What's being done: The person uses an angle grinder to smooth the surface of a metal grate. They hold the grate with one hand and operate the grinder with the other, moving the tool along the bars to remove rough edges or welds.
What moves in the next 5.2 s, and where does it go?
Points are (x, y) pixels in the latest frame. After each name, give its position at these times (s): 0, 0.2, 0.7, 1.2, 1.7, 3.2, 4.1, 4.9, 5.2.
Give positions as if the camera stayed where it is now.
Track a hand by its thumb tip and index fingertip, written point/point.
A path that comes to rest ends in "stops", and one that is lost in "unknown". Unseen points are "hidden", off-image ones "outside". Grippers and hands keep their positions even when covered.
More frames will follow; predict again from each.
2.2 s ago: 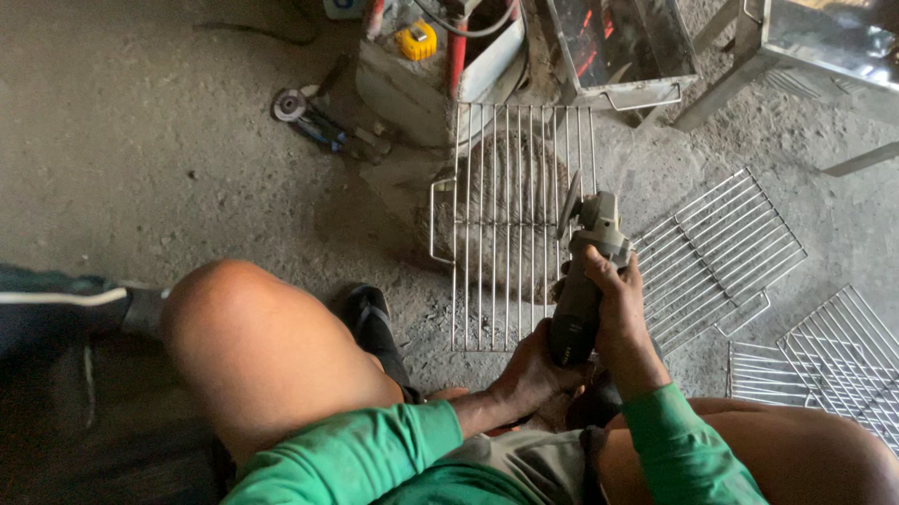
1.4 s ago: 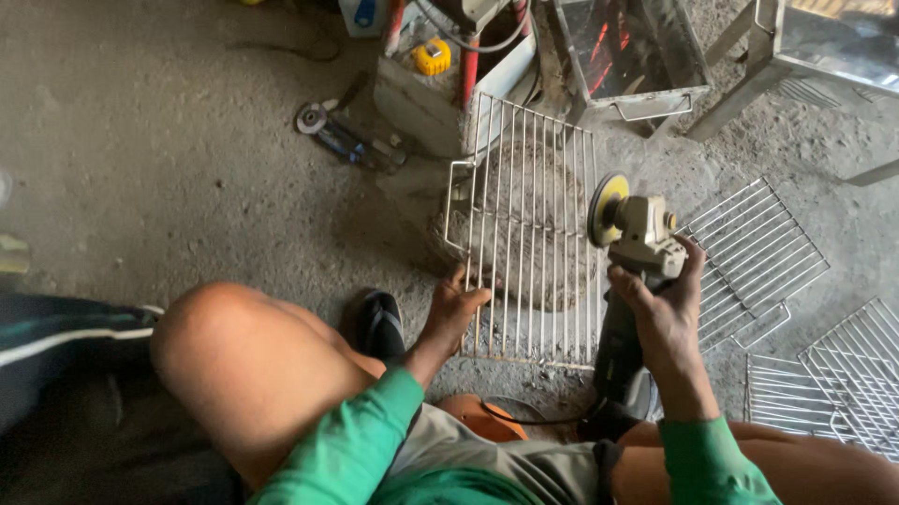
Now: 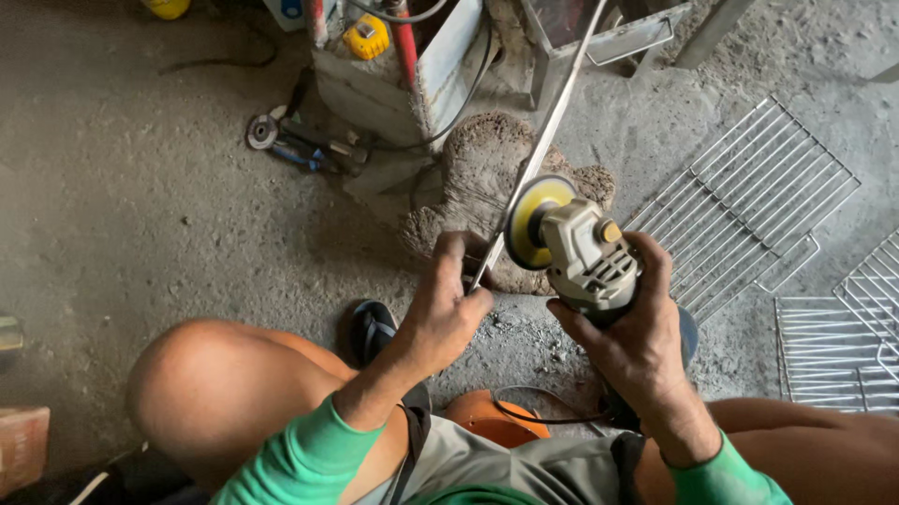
metal wire grate with handle: (539, 154) (541, 157) (547, 157) (541, 177) (553, 170) (554, 205) (535, 201) (526, 215) (526, 216)
angle grinder with yellow disc: (593, 274) (593, 274) (605, 252) (623, 247) (603, 253) (589, 274) (581, 300) (578, 325) (580, 339)
left hand: (482, 293)/(485, 259) (480, 296)/(484, 257) (482, 306)/(484, 277) (480, 314)/(488, 278) (490, 311)/(491, 253) (494, 322)/(490, 293) (491, 307)/(500, 310) (464, 308)/(486, 287) (464, 313)/(489, 289)
right hand: (554, 308)/(623, 233) (555, 308)/(629, 236) (563, 278)/(637, 217) (578, 280)/(658, 207) (559, 278)/(634, 219) (553, 303)/(607, 232) (557, 338)/(624, 253) (554, 368)/(604, 275) (555, 385)/(603, 285)

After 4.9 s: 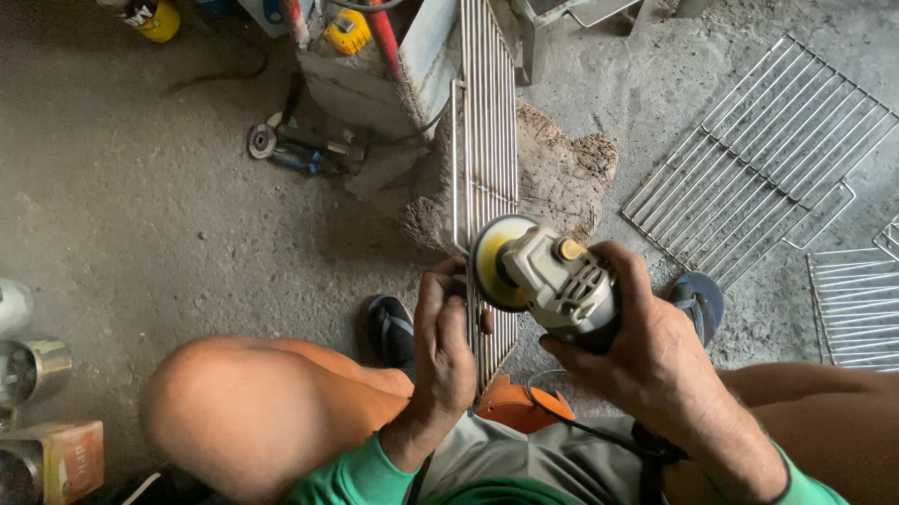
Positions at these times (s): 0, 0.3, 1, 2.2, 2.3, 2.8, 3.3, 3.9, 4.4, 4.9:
angle grinder with yellow disc: (573, 300) (575, 314) (572, 227) (550, 214) (547, 214) (546, 225) (552, 221) (565, 235) (560, 235) (569, 231)
left hand: (455, 293)/(477, 270) (457, 298)/(480, 271) (448, 286)/(438, 234) (438, 160)/(437, 170) (436, 162)/(435, 171) (435, 170)/(428, 169) (447, 183)/(424, 132) (446, 194)/(449, 150) (444, 195)/(444, 154) (447, 188)/(447, 150)
right hand: (552, 346)/(596, 246) (553, 363)/(594, 257) (537, 257)/(586, 191) (518, 247)/(568, 175) (522, 252)/(569, 183) (520, 258)/(561, 191) (523, 261)/(575, 186) (538, 270)/(583, 199) stops

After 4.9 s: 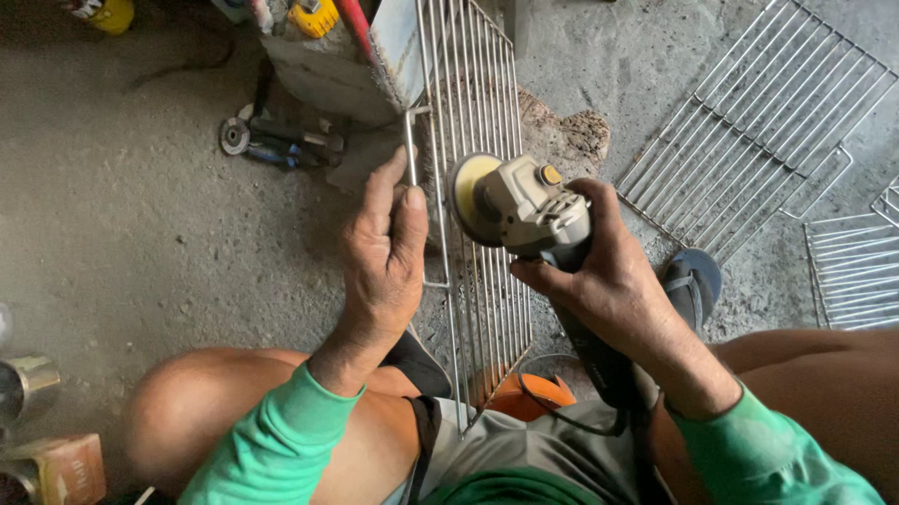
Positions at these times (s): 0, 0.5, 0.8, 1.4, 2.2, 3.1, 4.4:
metal wire grate with handle: (479, 194) (485, 196) (482, 195) (479, 211) (480, 222) (484, 217) (483, 213)
angle grinder with yellow disc: (552, 224) (551, 221) (546, 229) (566, 214) (554, 161) (485, 81) (530, 124)
left hand: (415, 192)/(413, 149) (421, 193)/(414, 152) (419, 196)/(411, 154) (429, 220)/(425, 179) (447, 233)/(436, 189) (441, 215)/(433, 173) (435, 206)/(424, 167)
right hand: (524, 271)/(569, 190) (516, 267)/(563, 183) (514, 274)/(564, 188) (528, 255)/(590, 170) (526, 220)/(590, 118) (480, 113)/(497, 6) (519, 184)/(549, 77)

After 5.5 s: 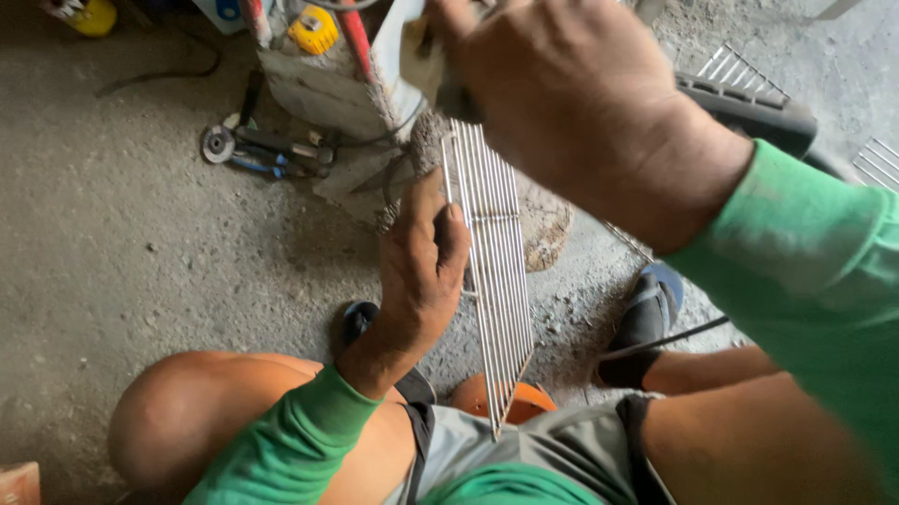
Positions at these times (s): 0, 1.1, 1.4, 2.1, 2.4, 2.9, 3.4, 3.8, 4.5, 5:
angle grinder with yellow disc: (471, 63) (547, 228) (560, 252) (550, 236) (545, 229) (547, 244) (520, 207) (545, 244) (555, 261) (555, 258)
left hand: (454, 205)/(443, 167) (449, 178)/(443, 166) (452, 172)/(445, 164) (440, 176)/(435, 170) (435, 177)/(428, 174) (438, 177)/(432, 182) (436, 178)/(429, 177) (428, 177)/(424, 181) (416, 186)/(414, 171) (417, 181)/(414, 174)
right hand: (481, 62)/outside (532, 282)/(576, 181) (535, 300)/(582, 209) (529, 286)/(584, 198) (519, 275)/(567, 194) (527, 288)/(577, 207) (520, 252)/(561, 172) (526, 293)/(568, 212) (531, 293)/(550, 232) (535, 296)/(570, 229)

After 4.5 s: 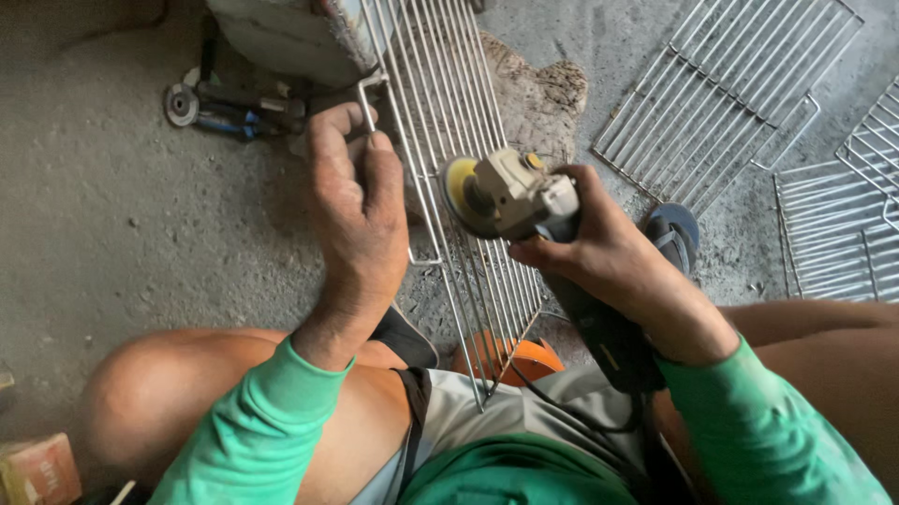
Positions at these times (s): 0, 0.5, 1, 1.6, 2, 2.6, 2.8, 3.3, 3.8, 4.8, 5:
angle grinder with yellow disc: (545, 213) (545, 209) (525, 189) (523, 205) (517, 175) (541, 192) (557, 215) (554, 202) (542, 191) (530, 182) (542, 196)
left hand: (377, 138)/(375, 121) (378, 133)/(375, 125) (389, 129)/(390, 120) (394, 136)/(393, 135) (399, 142)/(397, 135) (387, 135)/(386, 134) (378, 136)/(379, 132) (363, 123)/(367, 127) (381, 112)/(379, 141) (394, 101)/(400, 101) (396, 104)/(402, 103)
right hand: (519, 251)/(538, 181) (524, 253)/(560, 176) (513, 237)/(561, 147) (517, 259)/(563, 166) (519, 219)/(552, 141) (521, 239)/(558, 159) (530, 251)/(555, 182) (526, 237)/(559, 166) (523, 240)/(570, 150) (524, 234)/(568, 145) (528, 247)/(572, 158)

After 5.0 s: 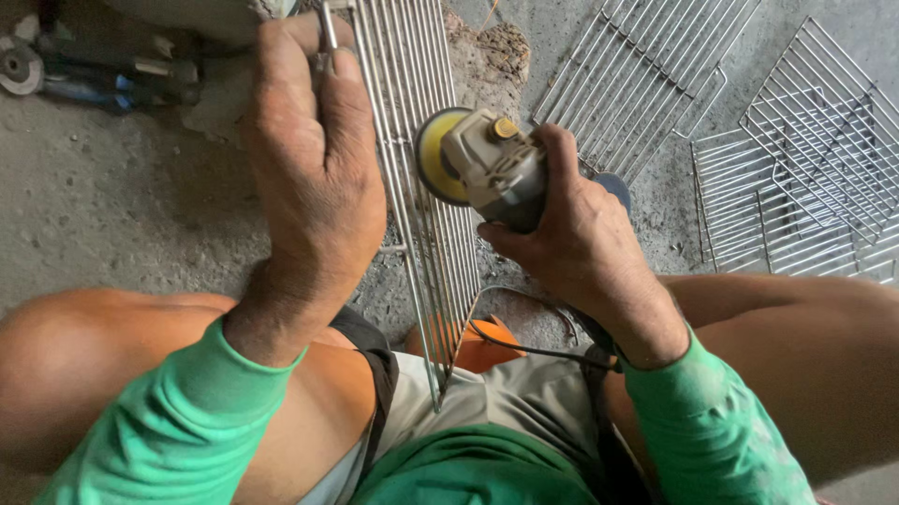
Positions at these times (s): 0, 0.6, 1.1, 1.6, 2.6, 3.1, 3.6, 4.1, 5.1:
metal wire grate with handle: (419, 143) (426, 136) (444, 98) (434, 108) (427, 112) (426, 110) (421, 114) (421, 115) (433, 112)
angle grinder with yellow disc: (503, 175) (537, 190) (563, 149) (542, 161) (505, 157) (500, 149) (518, 170) (522, 185) (507, 127)
left hand: (339, 56)/(346, 56) (345, 47)/(367, 54) outside outside/(352, 21) (317, 1)/(352, 35) (322, 5)/(358, 42) (308, 7)/(340, 31) (307, 11)/(340, 36) (349, 7)/(342, 23)
right hand: (488, 231)/(535, 135) (502, 217)/(535, 154) (533, 190)/(588, 117) (505, 190)/(550, 122) (485, 206)/(539, 121) (490, 196)/(536, 116) (487, 199)/(530, 138) (488, 187)/(522, 136) (488, 179)/(541, 96)

